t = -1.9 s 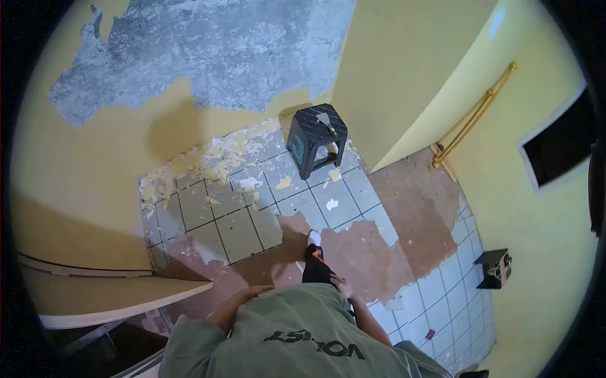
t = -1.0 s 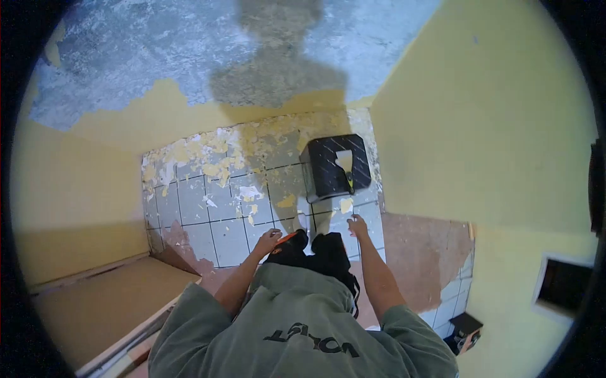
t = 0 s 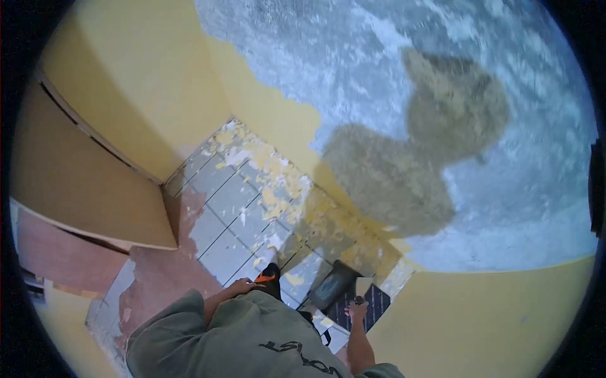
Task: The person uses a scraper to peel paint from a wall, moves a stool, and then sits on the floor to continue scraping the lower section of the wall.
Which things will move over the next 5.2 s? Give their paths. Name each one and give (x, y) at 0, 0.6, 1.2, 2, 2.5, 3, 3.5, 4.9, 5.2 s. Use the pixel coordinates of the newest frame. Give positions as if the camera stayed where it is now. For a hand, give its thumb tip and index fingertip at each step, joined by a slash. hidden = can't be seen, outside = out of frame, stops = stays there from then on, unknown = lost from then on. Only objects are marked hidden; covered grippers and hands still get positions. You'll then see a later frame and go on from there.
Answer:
metal paint scraper with black and yellow handle: (361, 295) (328, 166) (319, 118) (316, 107) (310, 105) (326, 119) (320, 113) (319, 121) (320, 115)
left hand: (256, 281)/(252, 281) (329, 158)/(328, 165) (321, 120)/(321, 122) (319, 111)/(318, 113) (311, 111)/(314, 116) (328, 122)/(329, 125) (322, 118)/(324, 121) (323, 128)/(332, 133) (322, 119)/(333, 127)
right hand: (350, 299)/(357, 299) (330, 174)/(332, 173) (324, 126)/(324, 122) (317, 119)/(321, 115) (309, 113)/(312, 108) (329, 136)/(333, 132) (322, 127)/(325, 122) stops

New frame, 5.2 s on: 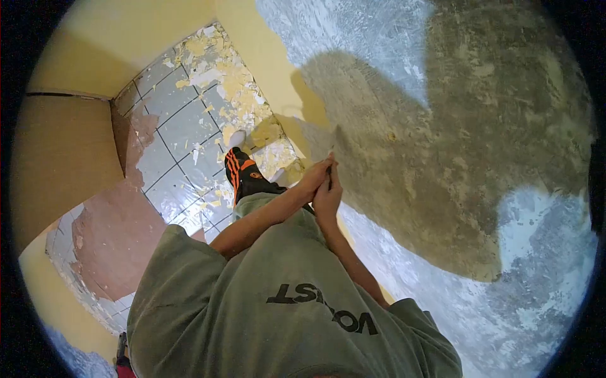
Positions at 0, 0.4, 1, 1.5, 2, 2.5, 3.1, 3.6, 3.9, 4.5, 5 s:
metal paint scraper with black and yellow handle: (331, 157) (329, 148) (312, 104) (299, 93) (293, 101) (298, 133) (297, 208) (284, 284) (286, 285) (337, 282) (375, 293)
left hand: (330, 154)/(339, 164) (328, 145)/(336, 158) (310, 106)/(319, 121) (296, 85)/(304, 98) (295, 93)/(304, 107) (291, 114)/(292, 125) (324, 102)/(326, 120) (263, 223)/(259, 226) (282, 269)/(278, 261) (331, 281)/(324, 279) (376, 297)/(375, 289)
right hand: (326, 173)/(334, 158) (325, 162)/(332, 149) (309, 121)/(315, 107) (291, 103)/(298, 94) (284, 105)/(294, 97) (293, 138)/(301, 134) (290, 214)/(286, 217) (281, 290)/(285, 279) (282, 290)/(287, 281) (333, 288)/(337, 278) (372, 298)/(379, 293)

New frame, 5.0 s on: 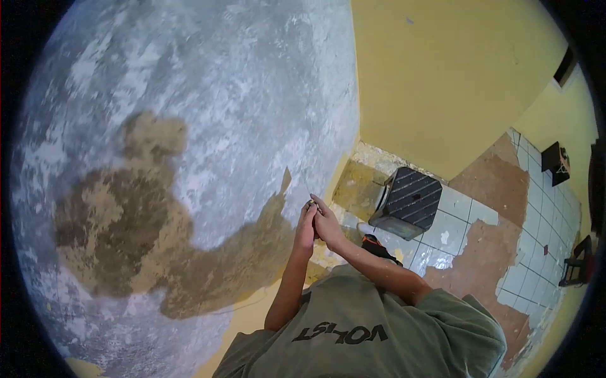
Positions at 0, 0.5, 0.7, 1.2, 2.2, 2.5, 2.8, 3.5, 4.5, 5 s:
metal paint scraper with black and yellow handle: (312, 203) (338, 89) (330, 114) (249, 226) (220, 373) (192, 371) (186, 368) (202, 371) outside outside
left hand: (311, 206)/(313, 199) (335, 197)/(332, 191) (366, 253)/(372, 226) (359, 274)/(351, 249) outside/(217, 367) (185, 377)/(188, 367) (184, 372)/(188, 363) (202, 371)/(204, 368) outside/(198, 377) outside
right hand: (315, 208)/(312, 194) (335, 96)/(337, 83) (329, 129)/(331, 113) (266, 235)/(247, 221) (229, 372)/(223, 368) (196, 372)/(192, 368) (192, 367)/(188, 363) (206, 376)/(203, 370) outside outside

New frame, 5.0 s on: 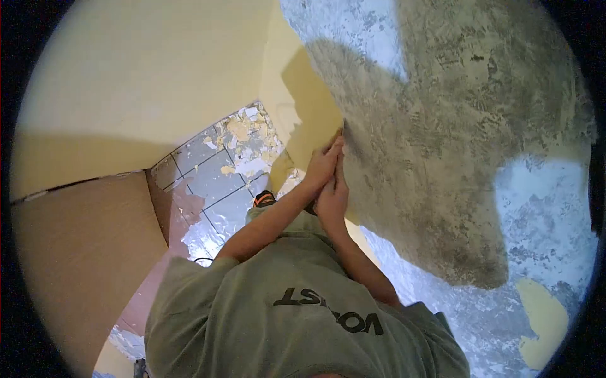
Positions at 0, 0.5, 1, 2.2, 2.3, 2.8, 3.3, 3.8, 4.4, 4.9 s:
metal paint scraper with black and yellow handle: (340, 142) (338, 142) (335, 222) (346, 207) (351, 198) (327, 137) (328, 134) (316, 111) (277, 79) outside
left hand: (339, 144)/(339, 138) (337, 136)/(336, 130) (326, 198)/(326, 177) (317, 184)/(324, 177) (303, 152)/(307, 143) (282, 130)/(286, 122) (284, 132)/(286, 134) (317, 103)/(330, 128) (267, 66)/(297, 83) (225, 84)/(243, 89)
right hand: (328, 179)/(336, 159) (328, 170)/(338, 150) (331, 238)/(337, 214) (350, 227)/(350, 211) (353, 208)/(356, 191) (321, 155)/(329, 144) (323, 150)/(334, 139) (302, 147)/(321, 127) (260, 81)/(267, 63) outside

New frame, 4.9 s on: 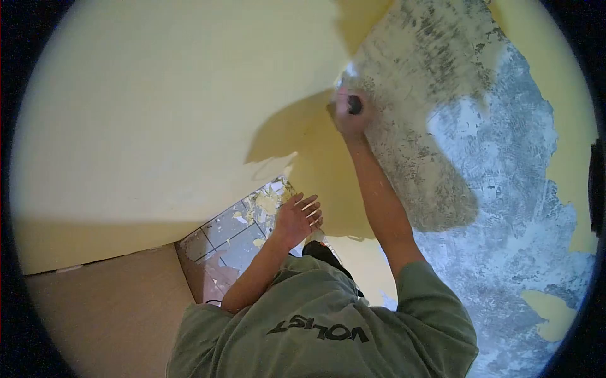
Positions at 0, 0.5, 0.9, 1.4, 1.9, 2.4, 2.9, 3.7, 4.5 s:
metal paint scraper with black and yellow handle: (353, 104) (325, 162) (383, 278) (451, 337) (409, 342) (414, 356) (401, 319) (392, 295) (394, 289)
left hand: (301, 194)/(316, 198) (281, 203)/(292, 206) (346, 202)/(351, 205) (433, 298)/(432, 271) (430, 321)/(438, 310) (414, 338)/(417, 328) (402, 318)/(394, 323) (393, 291)/(383, 293) (394, 289)/(383, 292)
right hand: (340, 91)/(345, 97) (312, 151)/(320, 158) (379, 269)/(375, 273) (444, 361)/(444, 348) (397, 356)/(410, 344) (402, 364)/(413, 355) (394, 324)/(401, 319) (391, 300)/(392, 293) (392, 296)/(391, 289)

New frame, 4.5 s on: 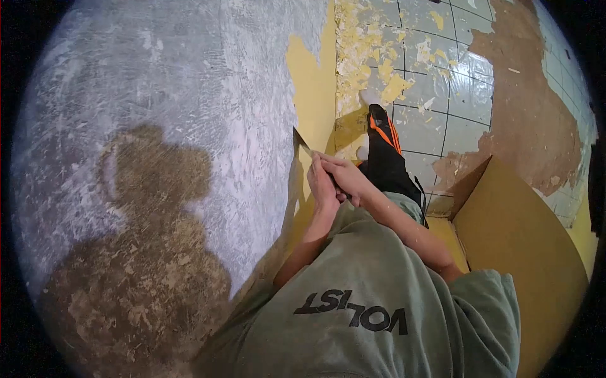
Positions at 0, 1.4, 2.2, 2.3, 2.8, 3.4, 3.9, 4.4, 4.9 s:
metal paint scraper with black and yellow handle: (312, 154) (318, 128) (322, 114) (322, 116) (317, 110) (313, 99) (313, 90) (312, 84) (316, 79)
left hand: (312, 154)/(331, 163) (321, 125)/(336, 140) (330, 113)/(335, 125) (330, 110)/(337, 125) (331, 109)/(338, 123) (320, 101)/(330, 114) (318, 90)/(330, 102) (315, 81)/(329, 93) (334, 78)/(343, 89)
right hand: (324, 159)/(316, 153) (327, 127)/(317, 127) (334, 119)/(323, 129) (334, 116)/(325, 131) (334, 114)/(323, 125) (327, 108)/(312, 109) (328, 95)/(315, 106) (325, 83)/(315, 95) (333, 89)/(317, 89)

